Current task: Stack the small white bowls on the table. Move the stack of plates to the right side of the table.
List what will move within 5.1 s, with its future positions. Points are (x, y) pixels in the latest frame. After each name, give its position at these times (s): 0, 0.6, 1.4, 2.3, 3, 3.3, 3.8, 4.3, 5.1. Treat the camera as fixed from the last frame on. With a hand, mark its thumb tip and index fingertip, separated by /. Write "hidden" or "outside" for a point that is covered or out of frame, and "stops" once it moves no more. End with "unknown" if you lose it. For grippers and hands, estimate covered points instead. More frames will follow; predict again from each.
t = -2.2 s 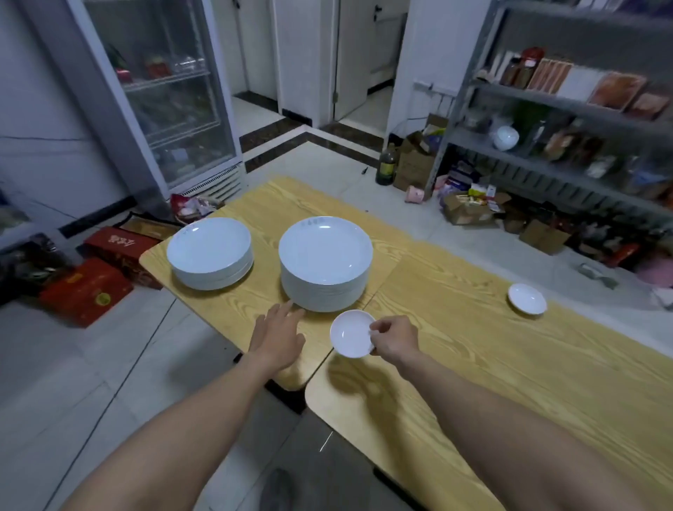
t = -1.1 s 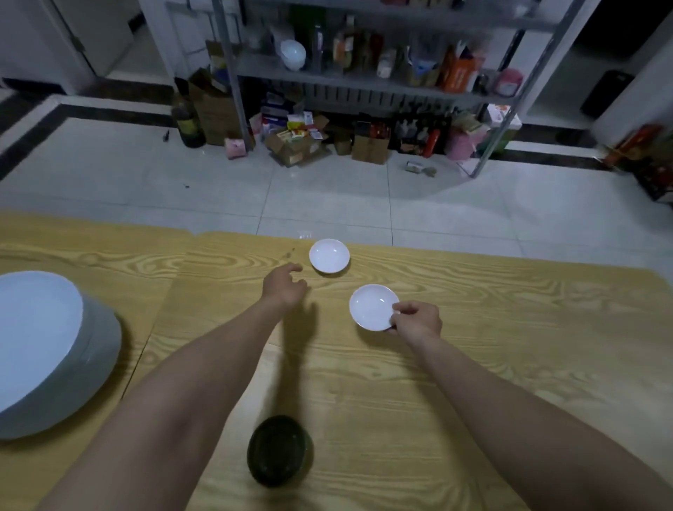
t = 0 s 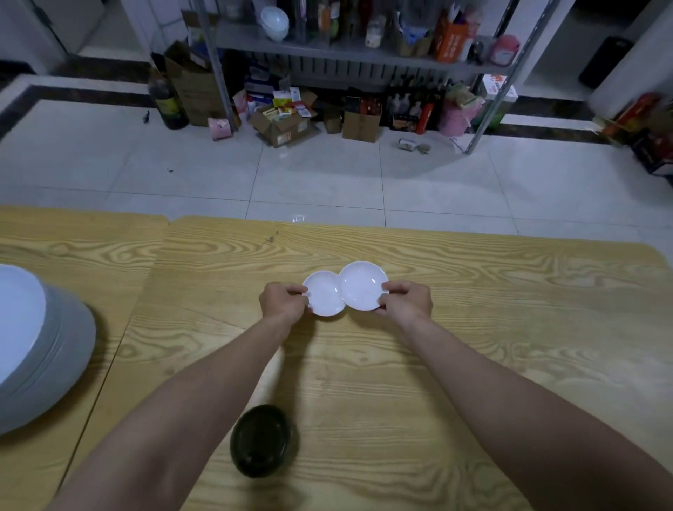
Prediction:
small white bowl: (363, 286) (360, 349) (342, 359) stops
small white bowl: (324, 293) (333, 369) hidden hidden hidden hidden hidden hidden hidden
tall stack of large white plates: (35, 342) (35, 342) (35, 342) (35, 342) (35, 342) (35, 342) (28, 342) (36, 340) (47, 333)
left hand: (302, 305)/(308, 293) (315, 376)/(316, 363) (293, 356)/(290, 345) outside outside outside outside outside outside
right hand: (382, 304)/(382, 287) (382, 373)/(380, 355) (367, 369)/(367, 358) (72, 486)/(68, 384) outside outside outside outside/(22, 296) outside/(36, 301)

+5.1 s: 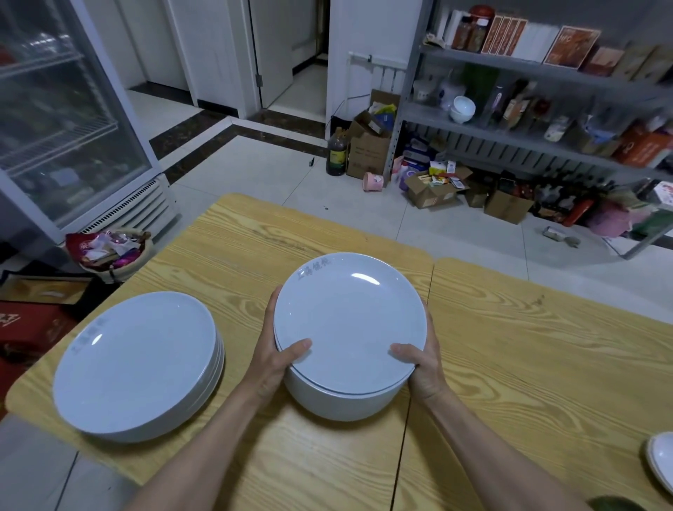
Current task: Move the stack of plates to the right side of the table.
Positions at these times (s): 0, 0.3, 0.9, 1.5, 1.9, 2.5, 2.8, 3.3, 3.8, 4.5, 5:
tall stack of large white plates: (350, 332) (363, 321) (534, 345) outside hidden outside outside outside outside outside outside
left hand: (314, 345)/(289, 288) (325, 333)/(298, 272) (518, 381)/(445, 255) outside unknown
right hand: (386, 349)/(394, 303) (409, 340)/(412, 289) (660, 407)/(657, 298) unknown

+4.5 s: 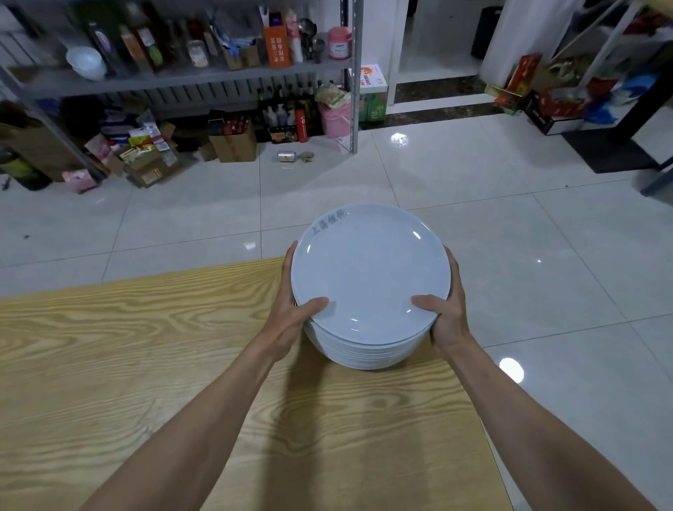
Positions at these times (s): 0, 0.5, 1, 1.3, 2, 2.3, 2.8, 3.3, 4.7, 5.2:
left hand: (333, 302)/(303, 244) (332, 296)/(300, 244) (218, 324)/(201, 264) outside unknown
right hand: (411, 304)/(426, 251) (409, 307)/(426, 249) (276, 326)/(292, 261) outside unknown

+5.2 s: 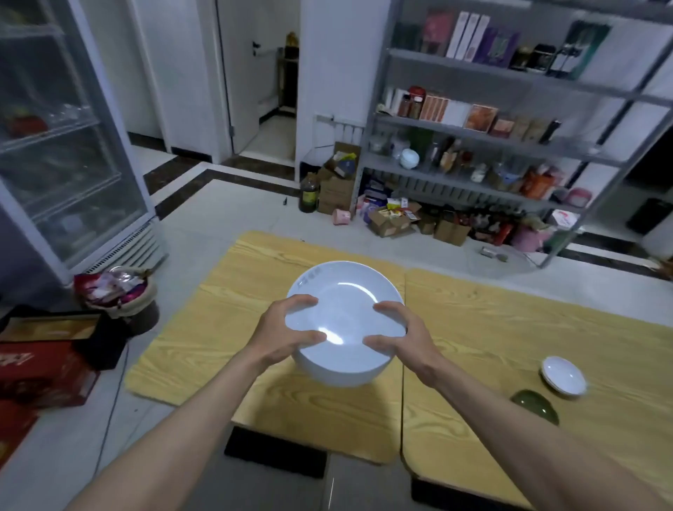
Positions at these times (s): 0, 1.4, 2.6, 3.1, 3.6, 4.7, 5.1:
short stack of white plates: (345, 320) outside outside outside outside stops
left hand: (324, 335)/(317, 302) outside outside outside outside outside (665, 388)/(636, 352)
right hand: (363, 339)/(372, 307) outside outside outside outside outside outside

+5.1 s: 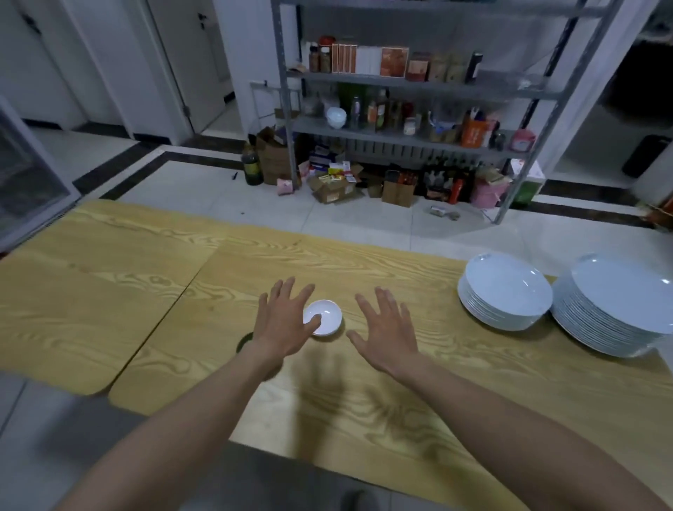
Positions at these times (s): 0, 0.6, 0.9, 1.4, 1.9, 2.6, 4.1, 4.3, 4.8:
small white bowl: (323, 317) (323, 317) (321, 317) (323, 319) (333, 322) (404, 294) (430, 289) stops
small dark green bowl: (247, 346) (247, 346) (256, 349) (257, 351) (264, 348) (328, 291) (384, 270) stops
left hand: (319, 313)/(310, 281) (257, 345)/(245, 330) (255, 357)/(250, 348) (253, 362)/(251, 348) (261, 359)/(258, 343) (322, 301)/(323, 286) (378, 275)/(380, 264) stops
right hand: (348, 327)/(358, 289) (326, 328)/(334, 315) (330, 328)/(331, 321) (326, 326)/(331, 322) (342, 330)/(342, 321) (410, 310)/(413, 298) (433, 295)/(437, 290) stops

